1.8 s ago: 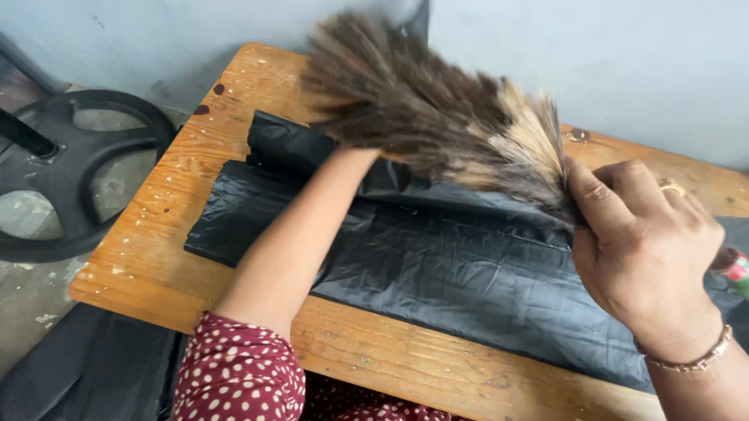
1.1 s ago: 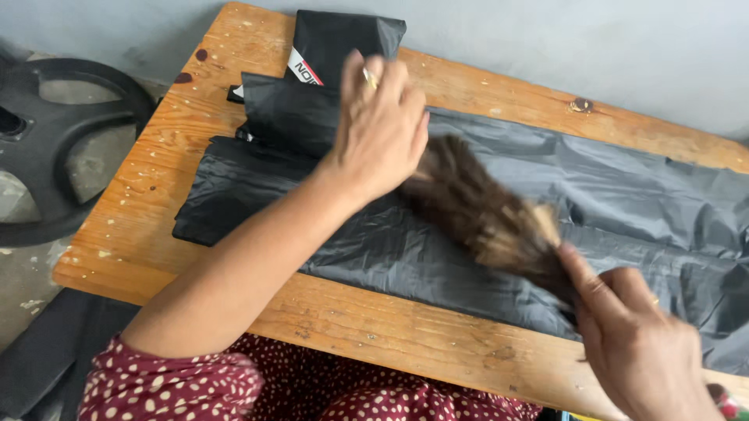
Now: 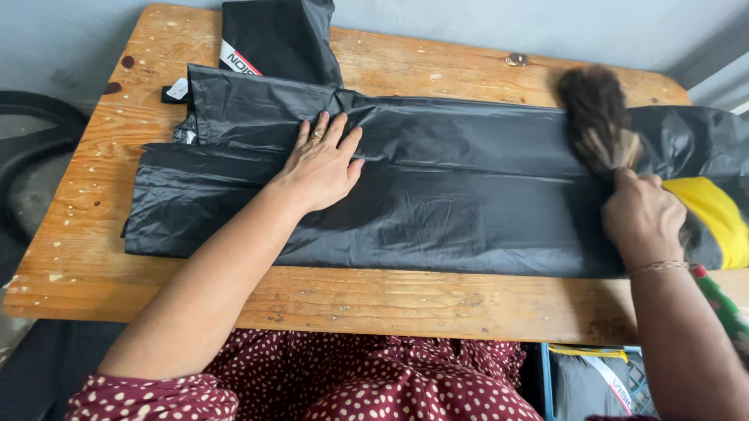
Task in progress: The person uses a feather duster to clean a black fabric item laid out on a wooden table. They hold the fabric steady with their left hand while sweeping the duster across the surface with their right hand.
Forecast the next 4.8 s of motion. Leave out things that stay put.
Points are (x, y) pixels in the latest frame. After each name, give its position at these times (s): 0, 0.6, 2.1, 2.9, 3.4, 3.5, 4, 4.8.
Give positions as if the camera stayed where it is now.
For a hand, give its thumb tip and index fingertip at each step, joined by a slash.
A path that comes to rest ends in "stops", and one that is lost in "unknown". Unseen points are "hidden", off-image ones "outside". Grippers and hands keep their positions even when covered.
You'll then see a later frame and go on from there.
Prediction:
feather duster: (614, 154) (569, 137) (443, 169) (461, 180) (551, 155) (583, 154) (572, 161) (602, 166)
long black fabric with yellow stripe: (468, 187) (468, 187) (449, 209) (404, 214) (379, 208) stops
left hand: (360, 162)/(358, 133) (397, 122)/(378, 84) (428, 187)/(403, 178) (378, 193)/(370, 164) (430, 208)/(397, 164) (430, 209)/(397, 165) (453, 179)/(425, 139) (452, 180)/(426, 144)
right hand: (624, 189)/(618, 179) (588, 182)/(579, 168) (471, 205)/(470, 194) (487, 204)/(484, 188) (551, 186)/(551, 180) (576, 183)/(582, 183) (577, 190)/(578, 184) (601, 198)/(607, 198)

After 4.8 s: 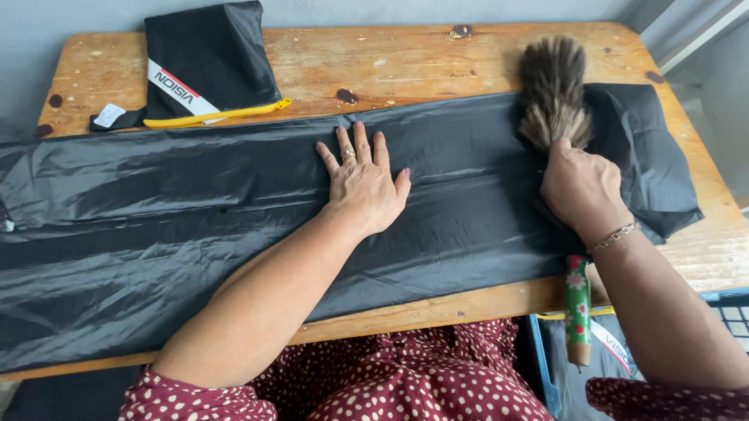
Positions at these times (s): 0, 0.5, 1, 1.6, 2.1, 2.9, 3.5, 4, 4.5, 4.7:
feather duster: (558, 131) (509, 153) (443, 178) (447, 171) (452, 201) (516, 166) (523, 136) (499, 148) (424, 178) (513, 148)
long black fabric with yellow stripe: (328, 213) (328, 213) (328, 213) (328, 213) (318, 255) (306, 216) stops
left hand: (404, 171)/(375, 138) (404, 173)/(376, 139) (399, 147)/(374, 133) (412, 169)/(384, 144) (373, 223)/(349, 182) (422, 175)/(397, 141) stops
right hand: (561, 164)/(568, 163) (524, 196)/(521, 191) (454, 219)/(454, 215) (460, 215)/(461, 211) (467, 240)/(463, 223) (522, 206)/(522, 204) (536, 171)/(546, 169) (514, 189)/(511, 184) (444, 224)/(439, 194) (527, 188)/(526, 183)

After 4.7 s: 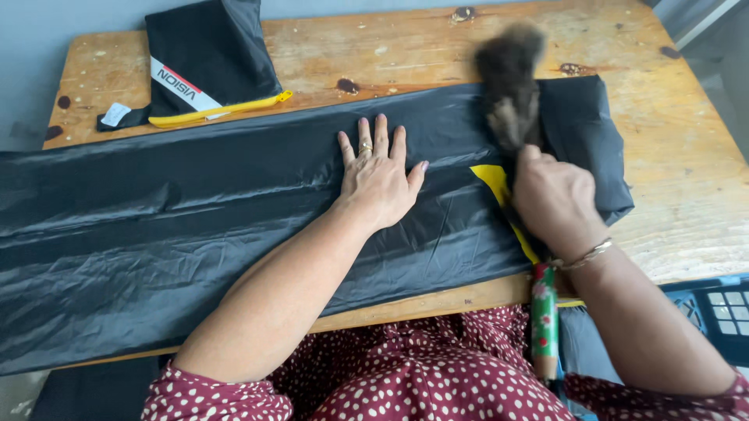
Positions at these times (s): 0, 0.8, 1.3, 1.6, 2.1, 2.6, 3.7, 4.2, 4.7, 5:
feather duster: (518, 131) (511, 130) (403, 170) (549, 127) (399, 156) (417, 150) (512, 142) (386, 177) (552, 131) (351, 185)
long black fabric with yellow stripe: (310, 206) (310, 206) (314, 211) (400, 186) stops
left hand: (423, 164)/(399, 131) (392, 181)/(378, 163) (335, 188)/(306, 159) (378, 191)/(360, 157) (370, 174)/(335, 131) (384, 179)/(344, 136) (386, 185)/(349, 140) (356, 192)/(339, 173) (335, 185)/(308, 175) (331, 163)/(302, 170)
right hand: (534, 171)/(533, 167) (521, 172)/(522, 147) (432, 211)/(417, 188) (559, 162)/(558, 148) (424, 200)/(414, 174) (434, 193)/(432, 182) (530, 174)/(527, 187) (417, 222)/(399, 191) (570, 178)/(567, 171) (373, 234)/(362, 211)

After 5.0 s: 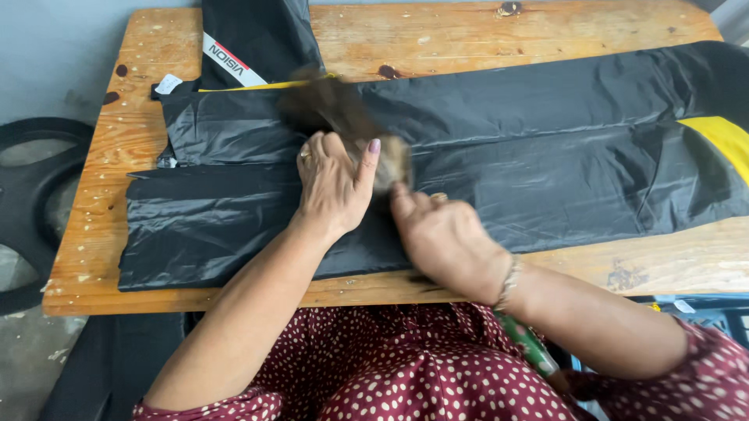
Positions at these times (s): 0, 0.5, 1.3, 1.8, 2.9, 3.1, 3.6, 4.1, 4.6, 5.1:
feather duster: (390, 167) (589, 131) (601, 137) (498, 141) (400, 217) (472, 139) (525, 126) (480, 129) (376, 163) (523, 119)
long black fabric with yellow stripe: (468, 164) (468, 164) (468, 164) (464, 178) (422, 179) (422, 179) (422, 179) (422, 179) (422, 179) (458, 171)
left hand: (374, 143)/(342, 151) (364, 135)/(329, 119) (371, 166)/(339, 155) (387, 167)/(388, 158) (365, 151)/(343, 117) (384, 171)/(367, 164) (397, 199)/(376, 158) (415, 235)/(366, 199) (401, 232)/(365, 189) (353, 173)/(340, 150)
right hand: (408, 217)/(398, 193) (596, 176)/(600, 178) (612, 182)/(618, 184) (532, 195)/(524, 144) (448, 241)/(423, 228) (508, 172)/(493, 152) (554, 165)/(542, 142) (519, 162)/(508, 139) (416, 163)/(394, 153) (532, 158)/(546, 139)

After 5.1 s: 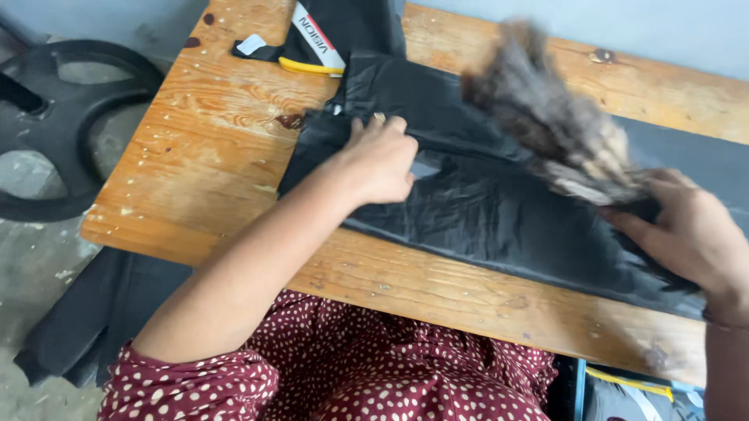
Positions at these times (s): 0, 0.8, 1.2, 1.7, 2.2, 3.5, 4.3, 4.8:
feather duster: (603, 170) (623, 164) (621, 164) (619, 164) (508, 186) (588, 102) (450, 165) (534, 120)
long black fabric with yellow stripe: (550, 210) (582, 201) (576, 197) (563, 189) stops
left hand: (416, 179)/(408, 152) (429, 151)/(399, 137) (417, 119)/(403, 113) (486, 210)/(455, 187) (465, 216)/(445, 183) (522, 248)/(518, 195) (509, 281)/(520, 205) (515, 206)/(493, 188)
right hand: (603, 212)/(620, 196) (634, 204)/(646, 195) (632, 201)/(644, 193) (632, 202)/(642, 189) (543, 209)/(536, 187) (608, 128)/(608, 120) (480, 168)/(460, 155) (576, 139)/(561, 116)

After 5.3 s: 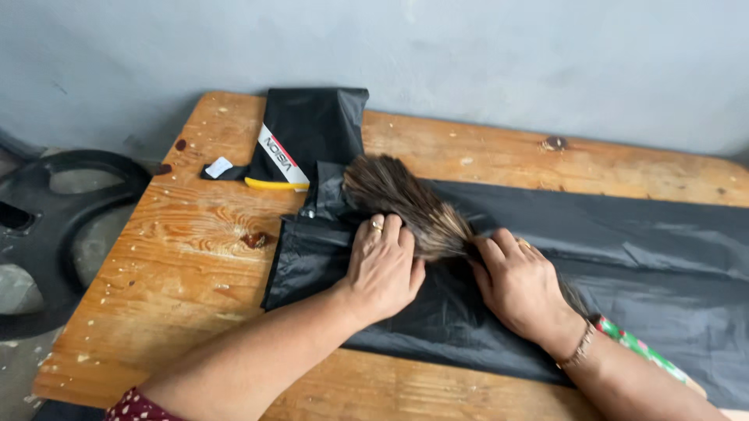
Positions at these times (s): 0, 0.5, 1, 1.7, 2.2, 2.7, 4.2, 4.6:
feather duster: (451, 237) (449, 260) (552, 243) (521, 235) (541, 281) (662, 296) (595, 302) (479, 297)
long black fabric with yellow stripe: (550, 275) (550, 275) (550, 275) (540, 288) (547, 312) stops
left hand: (422, 265)/(404, 246) (415, 268)/(401, 249) (421, 259)/(410, 242) (422, 259)/(409, 222) (437, 275)/(445, 242) (439, 278)/(427, 263) (473, 305)/(457, 249) (458, 319)/(439, 260)
right hand: (474, 264)/(474, 243) (472, 284)/(462, 263) (604, 260)/(574, 256) (575, 261)/(536, 221) (550, 317)/(536, 283) (674, 348)/(677, 333) (617, 347)/(611, 344) (493, 335)/(486, 309)

